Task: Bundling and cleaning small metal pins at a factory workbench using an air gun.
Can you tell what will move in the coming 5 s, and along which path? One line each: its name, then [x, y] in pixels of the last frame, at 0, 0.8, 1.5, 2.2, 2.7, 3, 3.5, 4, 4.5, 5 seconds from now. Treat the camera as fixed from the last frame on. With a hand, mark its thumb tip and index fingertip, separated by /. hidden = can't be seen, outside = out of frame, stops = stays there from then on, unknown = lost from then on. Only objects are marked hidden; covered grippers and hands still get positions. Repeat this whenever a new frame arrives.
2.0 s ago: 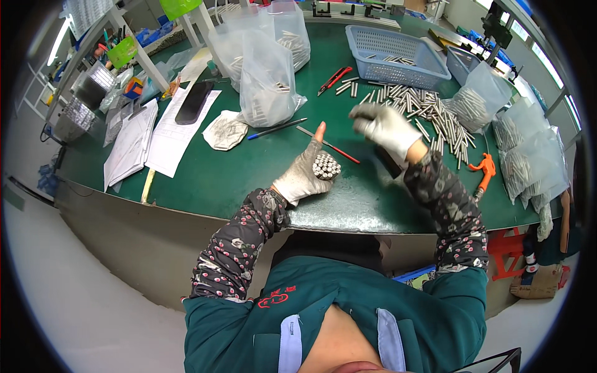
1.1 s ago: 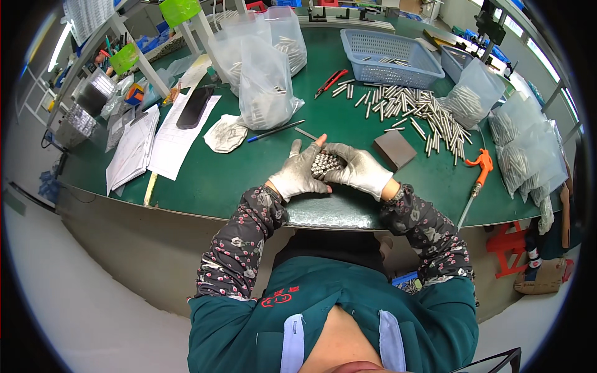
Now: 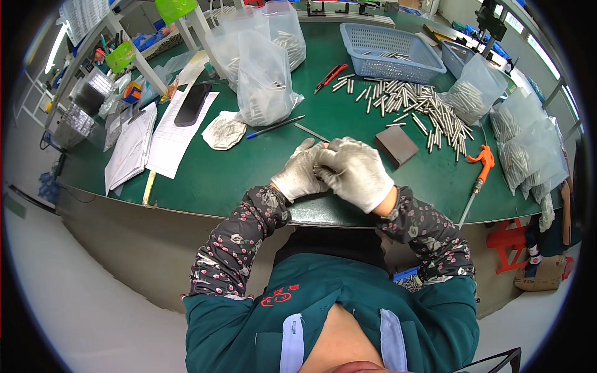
left hand: [332, 190]/[339, 156] [338, 182]/[343, 157] [333, 186]/[335, 149] [340, 184]/[343, 149] [337, 183]/[338, 145] [335, 178]/[337, 145] [335, 188]/[338, 159] [329, 190]/[330, 165] [328, 188]/[329, 163] [333, 188]/[336, 158]
right hand: [322, 172]/[324, 159] [323, 168]/[327, 161] [330, 159]/[333, 155] [323, 170]/[320, 161] [323, 175]/[321, 163] [323, 169]/[326, 163] [330, 161]/[331, 153] [411, 47]/[412, 45] [372, 87]/[368, 82] [327, 165]/[321, 156]

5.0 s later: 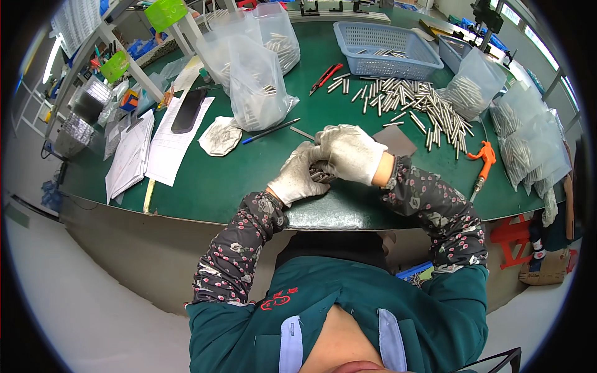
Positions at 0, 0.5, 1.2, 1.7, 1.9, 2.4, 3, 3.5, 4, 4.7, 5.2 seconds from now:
bundle of metal pins: [322, 173] [319, 177] [323, 174] [320, 171] [317, 166] [308, 165] [313, 168] stops
left hand: [330, 191]/[332, 159] [329, 191]/[325, 151] [323, 193]/[324, 170] [322, 189]/[319, 157] [324, 188]/[321, 158] [320, 187]/[317, 159] [325, 185]/[322, 154] [324, 183]/[319, 153] [325, 184]/[320, 156] [323, 192]/[317, 158] [319, 190]/[315, 159]
right hand: [323, 167]/[316, 159] [322, 158]/[322, 153] [405, 43]/[405, 41] [342, 168]/[341, 148] [320, 177]/[321, 158] [311, 176]/[314, 155] [323, 166]/[322, 156] [316, 161]/[315, 152] [319, 156]/[319, 152] [396, 43]/[397, 42] [336, 162]/[333, 146]

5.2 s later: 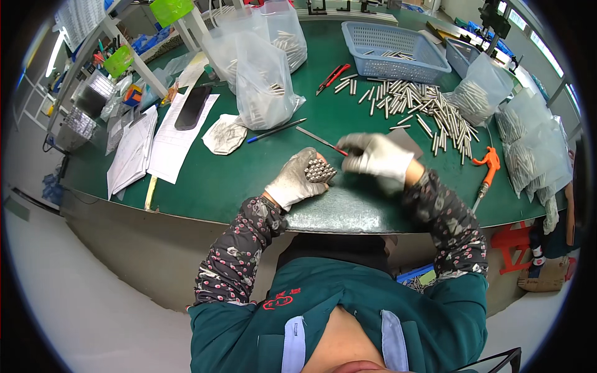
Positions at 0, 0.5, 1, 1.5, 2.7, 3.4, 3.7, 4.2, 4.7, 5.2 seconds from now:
thin red-handled metal file: [327, 144] [327, 144] [327, 144] [327, 144] [319, 171] [322, 166] [330, 158] [324, 170] stops
right hand: [343, 163]/[340, 147] [322, 175]/[323, 159] [316, 178]/[317, 163] [318, 172]/[319, 161] [327, 166]/[347, 162] [331, 162]/[346, 151] [342, 156]/[354, 149] [337, 161]/[353, 157] [338, 158]/[359, 153] [340, 159]/[361, 155]

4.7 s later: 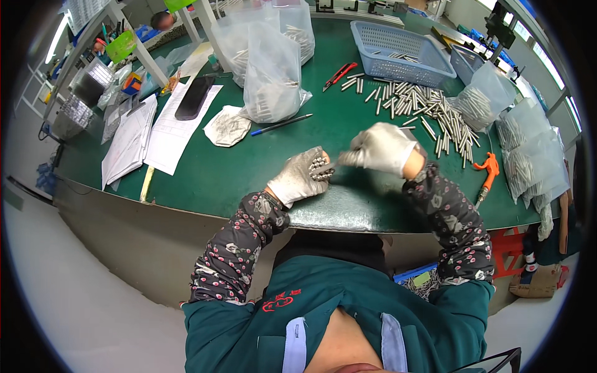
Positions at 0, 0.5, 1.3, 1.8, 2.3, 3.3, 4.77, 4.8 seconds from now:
thin red-handled metal file: [335, 164] [336, 164] [342, 167] [342, 171] [341, 176] [343, 175] [332, 166] [333, 166]
left hand: [328, 185]/[327, 165] [327, 187]/[327, 168] [328, 187]/[327, 167] [327, 184]/[327, 167] [329, 184]/[329, 168] [329, 185]/[328, 168] [329, 182]/[324, 139] [328, 181]/[323, 138]
right hand: [344, 156]/[364, 152] [346, 157]/[366, 154] [353, 162]/[371, 162] [376, 190]/[349, 169] [368, 195]/[348, 176] [369, 195]/[351, 175] [354, 187]/[339, 167] [359, 186]/[344, 165]

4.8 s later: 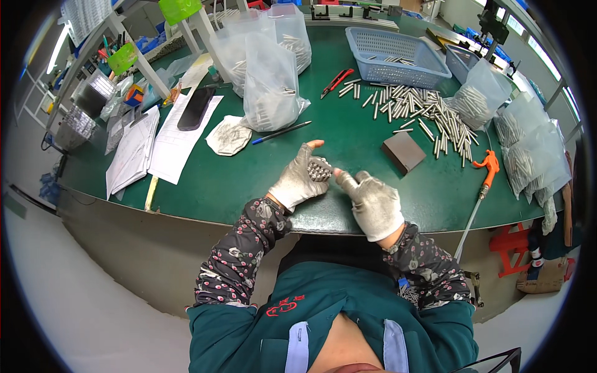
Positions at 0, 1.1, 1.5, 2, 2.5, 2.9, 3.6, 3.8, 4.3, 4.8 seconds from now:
thin red-handled metal file: [331, 171] [344, 176] [348, 176] [339, 172] [339, 177] [340, 182] [354, 190] [337, 183] [354, 156] [338, 165]
left hand: [328, 185]/[322, 143] [330, 185]/[323, 145] [328, 185]/[324, 147] [326, 184]/[322, 144] [330, 185]/[325, 146] [329, 185]/[325, 149] [329, 184]/[327, 152] [329, 184]/[327, 152] [327, 187]/[326, 166] [326, 187]/[324, 170]
right hand: [358, 189]/[343, 170] [368, 200]/[349, 180] [369, 198]/[352, 180] [363, 199]/[348, 176] [362, 202]/[348, 183] [361, 207]/[348, 185] [371, 213]/[359, 195] [361, 205]/[345, 187] [359, 159]/[367, 165] [341, 160]/[355, 156]

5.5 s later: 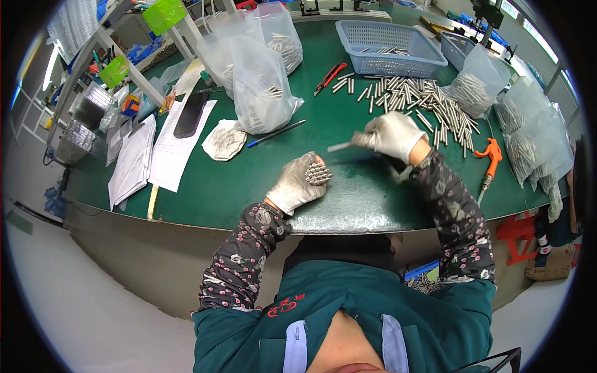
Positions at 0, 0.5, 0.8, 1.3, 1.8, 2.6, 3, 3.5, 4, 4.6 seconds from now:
bundle of metal pins: [318, 174] [316, 174] [315, 175] [315, 175] [317, 174] [324, 175] [324, 176] [327, 175] stops
thin red-handled metal file: [347, 145] [349, 151] [354, 145] [337, 157] [351, 142] [352, 180] stops
gray-brown sanding block: [398, 163] [398, 163] [398, 163] [398, 163] [398, 163] [398, 163] [398, 163] [390, 138] [364, 143] [359, 146]
left hand: [323, 188]/[321, 170] [322, 188]/[319, 170] [322, 189]/[320, 171] [323, 188]/[321, 169] [325, 190]/[322, 169] [336, 194]/[330, 163] [341, 196]/[337, 154] [340, 195]/[338, 156] [343, 190]/[335, 149] [341, 194]/[335, 150]
right hand: [349, 144]/[367, 140] [348, 152]/[363, 148] [353, 146]/[370, 146] [341, 154]/[359, 151] [358, 140]/[373, 144] [329, 183]/[333, 161] [340, 181]/[343, 159] [382, 159]/[388, 132] [356, 167]/[355, 148] [367, 157]/[368, 144]

